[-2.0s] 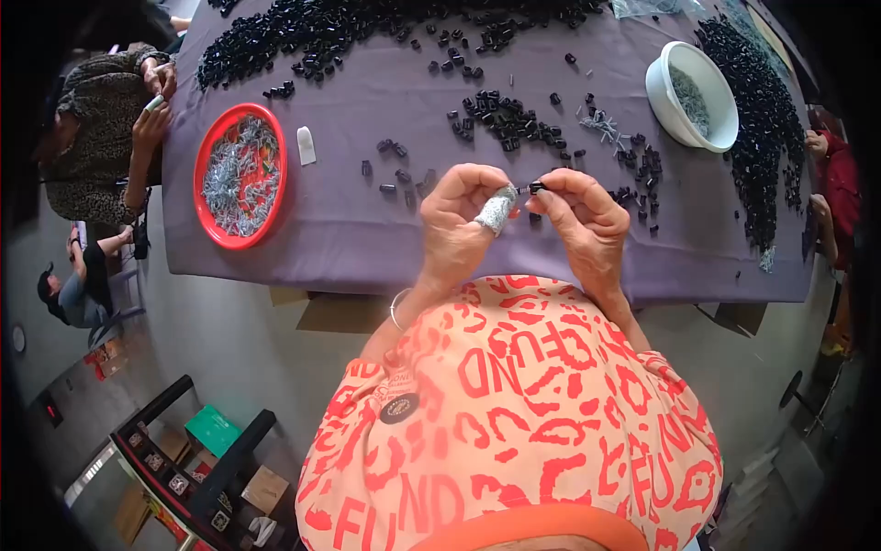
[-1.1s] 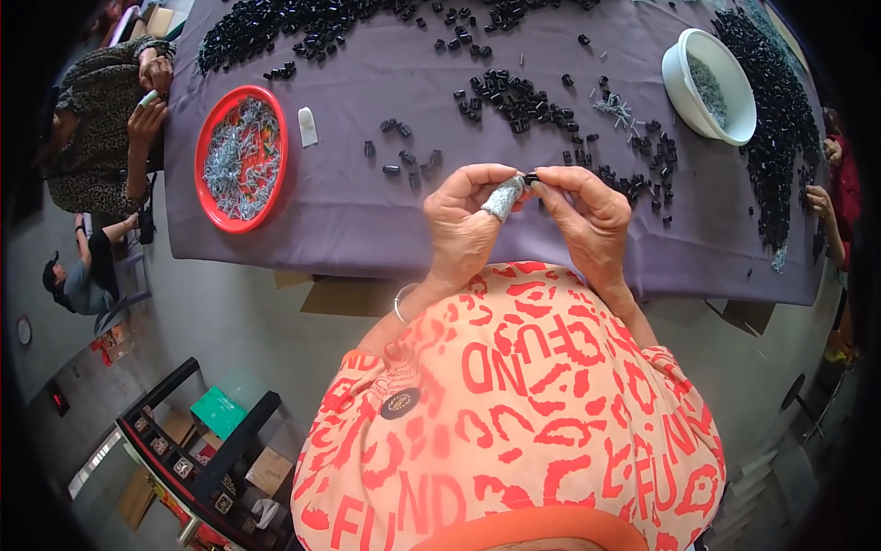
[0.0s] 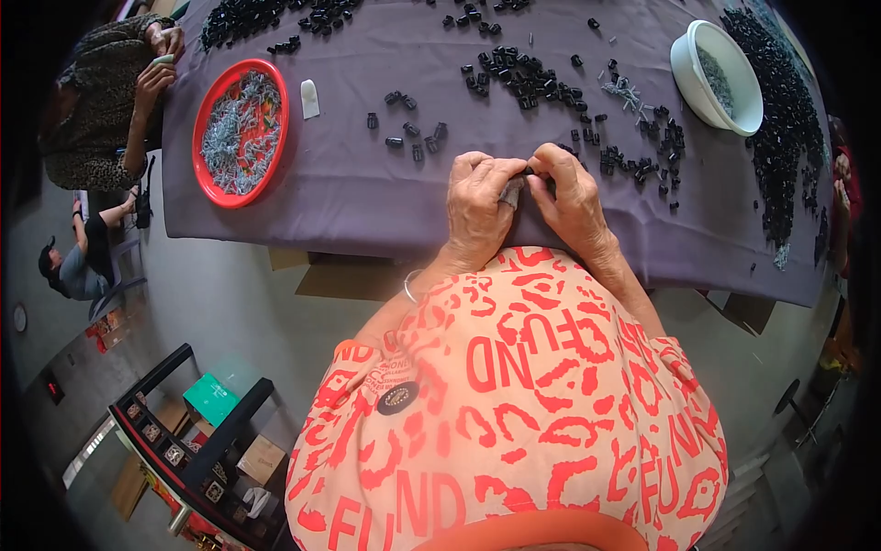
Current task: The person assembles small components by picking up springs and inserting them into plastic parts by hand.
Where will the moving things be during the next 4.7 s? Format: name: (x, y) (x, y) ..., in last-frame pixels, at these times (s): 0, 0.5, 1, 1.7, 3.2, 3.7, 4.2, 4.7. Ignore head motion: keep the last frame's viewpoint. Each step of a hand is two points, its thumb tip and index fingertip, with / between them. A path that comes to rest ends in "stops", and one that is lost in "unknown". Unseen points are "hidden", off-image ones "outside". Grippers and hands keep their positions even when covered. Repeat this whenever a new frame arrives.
small metal spring: hidden hidden hidden hidden (602, 149) (604, 180) (594, 184) (577, 173)
left hand: (505, 183)/(518, 160) (523, 167)/(521, 165) (517, 179)/(517, 170) (496, 185)/(497, 166) (538, 186)/(546, 172) (534, 157)/(537, 142) (557, 165)/(562, 150) (538, 166)/(540, 155)
right hand: (536, 173)/(539, 149) (530, 178)/(532, 152) (524, 192)/(523, 150) (444, 207)/(437, 163) (603, 158)/(605, 148) (609, 186)/(613, 181) (600, 189)/(604, 184) (583, 180)/(588, 173)

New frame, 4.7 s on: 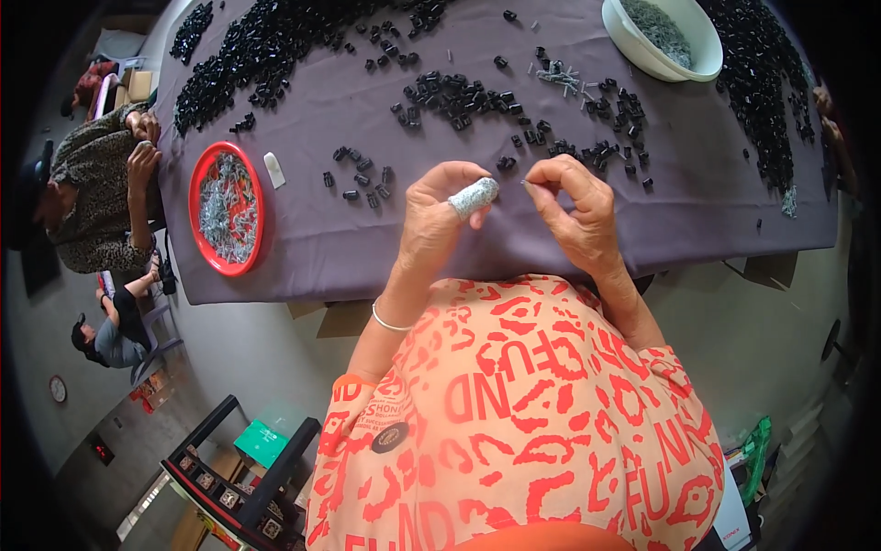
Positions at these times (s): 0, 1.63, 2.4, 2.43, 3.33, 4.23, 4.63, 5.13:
black plastic housing: (505, 164) (505, 164) (505, 164) (505, 164) (505, 164) (504, 181) (508, 184) (515, 193)
small black plastic plunger: hidden (484, 210) (486, 218) (486, 218) (485, 217) (470, 213) (466, 209) (473, 217)
small metal spring: (523, 182) (486, 210) (488, 218) (488, 218) (489, 216) (475, 208) (471, 203) (477, 214)
left hand: (483, 186)/(484, 173) (474, 220)/(477, 206) (472, 231)/(474, 217) (472, 231)/(474, 217) (474, 231)/(477, 218) (462, 220)/(469, 211) (458, 217)/(464, 205) (463, 227)/(467, 216)
right hand: (533, 186)/(534, 179) (500, 211)/(496, 204) (497, 218)/(491, 209) (498, 218)/(491, 209) (496, 219)/(496, 210) (503, 187)/(494, 176) (500, 196)/(491, 180) (509, 210)/(501, 187)

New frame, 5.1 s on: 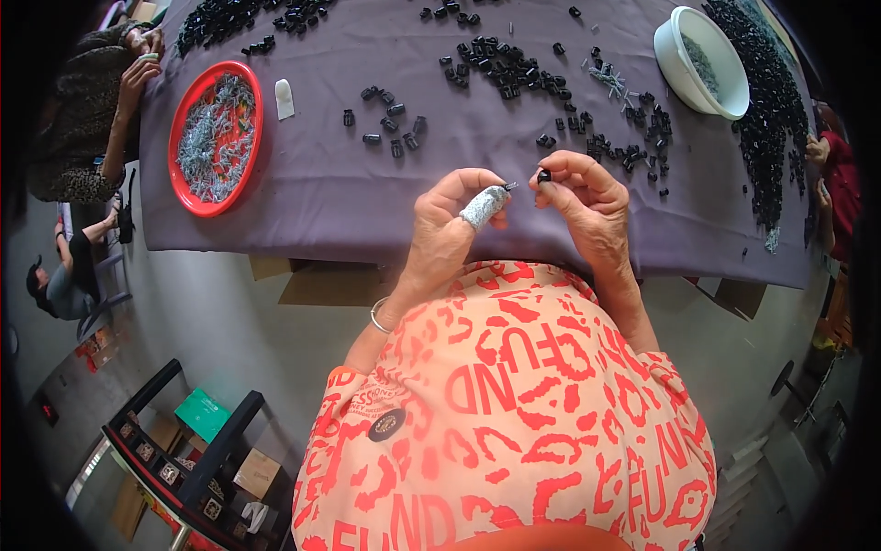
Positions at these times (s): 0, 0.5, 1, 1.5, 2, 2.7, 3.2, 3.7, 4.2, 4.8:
black plastic housing: (544, 175) (554, 179) (538, 191) (528, 195) (520, 194) (520, 179) (516, 171) hidden hidden hidden
left hand: (495, 195)/(500, 186) (503, 203)/(507, 192) (504, 207)/(508, 194) (498, 212)/(503, 194) (495, 210)/(501, 194) (507, 192)/(510, 178) (498, 170)/(499, 160) (505, 170)/(506, 169) (459, 189)/(457, 160) (495, 160)/(498, 142)
right hand: (546, 187)/(542, 164) (556, 188)/(556, 170) (544, 200)/(545, 181) (533, 204)/(533, 187) (527, 205)/(525, 190) (530, 186)/(528, 175) (526, 174)/(522, 152) (522, 185)/(514, 152) (437, 193)/(429, 151) (421, 199)/(414, 151)

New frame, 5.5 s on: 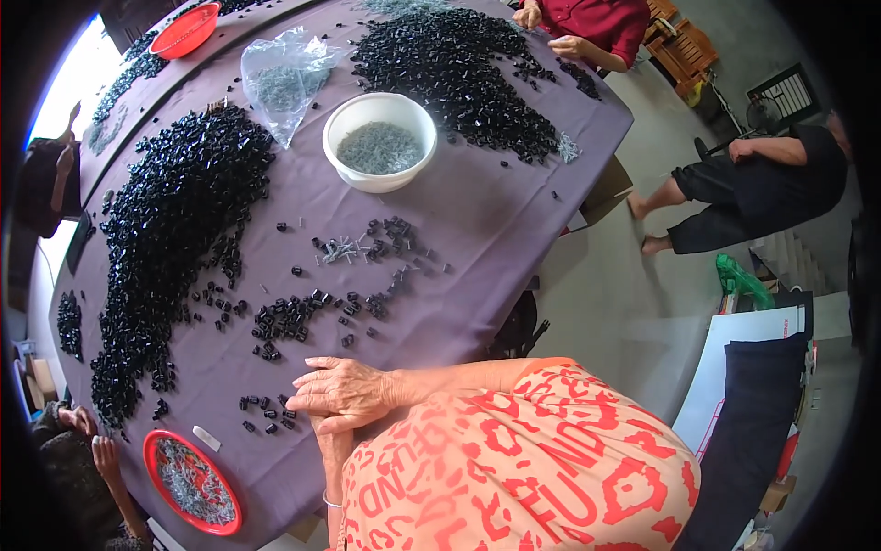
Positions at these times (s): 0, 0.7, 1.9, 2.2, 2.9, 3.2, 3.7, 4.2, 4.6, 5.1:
small black plastic plunger: hidden hidden hidden hidden hidden (339, 380) (339, 380) (339, 380) (331, 381) (325, 420)
small metal spring: hidden hidden hidden hidden hidden (327, 385) (327, 385) (327, 385) (321, 390) (313, 435)
left hand: (342, 380)/(334, 367) (342, 386)/(337, 378) (366, 394)/(339, 377) (360, 387)/(346, 370) (337, 372)/(343, 364) (321, 380)/(327, 371) (316, 401)/(321, 384) (317, 417)/(318, 399) stops
right hand: (320, 432)/(290, 405) (310, 415)/(288, 387) (330, 433)/(296, 408) (327, 421)/(295, 398) (365, 369)/(338, 360) (358, 366)/(345, 354) (350, 369)/(343, 366) (355, 368)/(347, 354) (349, 365)/(342, 360) (348, 394)/(339, 393)

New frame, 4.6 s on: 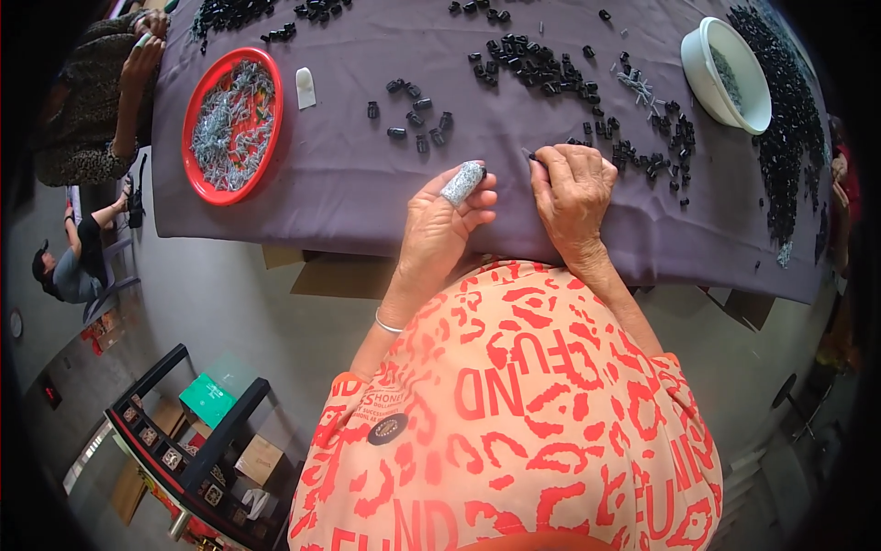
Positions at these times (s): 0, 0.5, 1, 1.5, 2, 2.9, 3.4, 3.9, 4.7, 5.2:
black plastic housing: (483, 172) (493, 172) (498, 181) (498, 184) (498, 188) (503, 187) hidden hidden hidden hidden
small black plastic plunger: (531, 157) (511, 178) (509, 186) (509, 189) (507, 192) (507, 189) hidden hidden hidden hidden
small metal spring: (526, 152) (498, 175) (500, 185) (500, 189) (500, 191) hidden hidden hidden hidden hidden
right hand: (536, 165)/(542, 155) (526, 184)/(527, 173) (526, 194)/(524, 183) (525, 195)/(521, 186) (524, 198)/(520, 187) (519, 195)/(517, 185) (511, 193)/(510, 182) (525, 187)/(521, 170) (526, 189)/(525, 175) (534, 190)/(532, 176)

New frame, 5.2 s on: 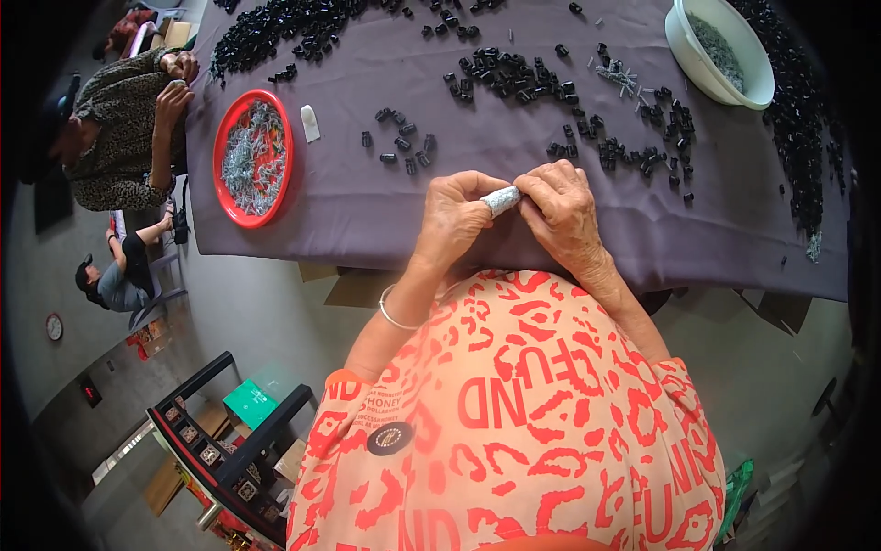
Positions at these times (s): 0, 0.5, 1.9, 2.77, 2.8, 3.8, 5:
left hand: (500, 203)/(509, 189) (505, 195)/(507, 192) (501, 200)/(500, 181) (500, 196)/(496, 171) (499, 194)/(496, 168) (514, 183)/(522, 176) (486, 172)/(500, 163)
right hand: (528, 197)/(522, 184) (529, 196)/(525, 184) (454, 210)/(448, 169) (442, 217)/(437, 162) (443, 216)/(437, 161) (530, 188)/(527, 155) (529, 185)/(522, 170)

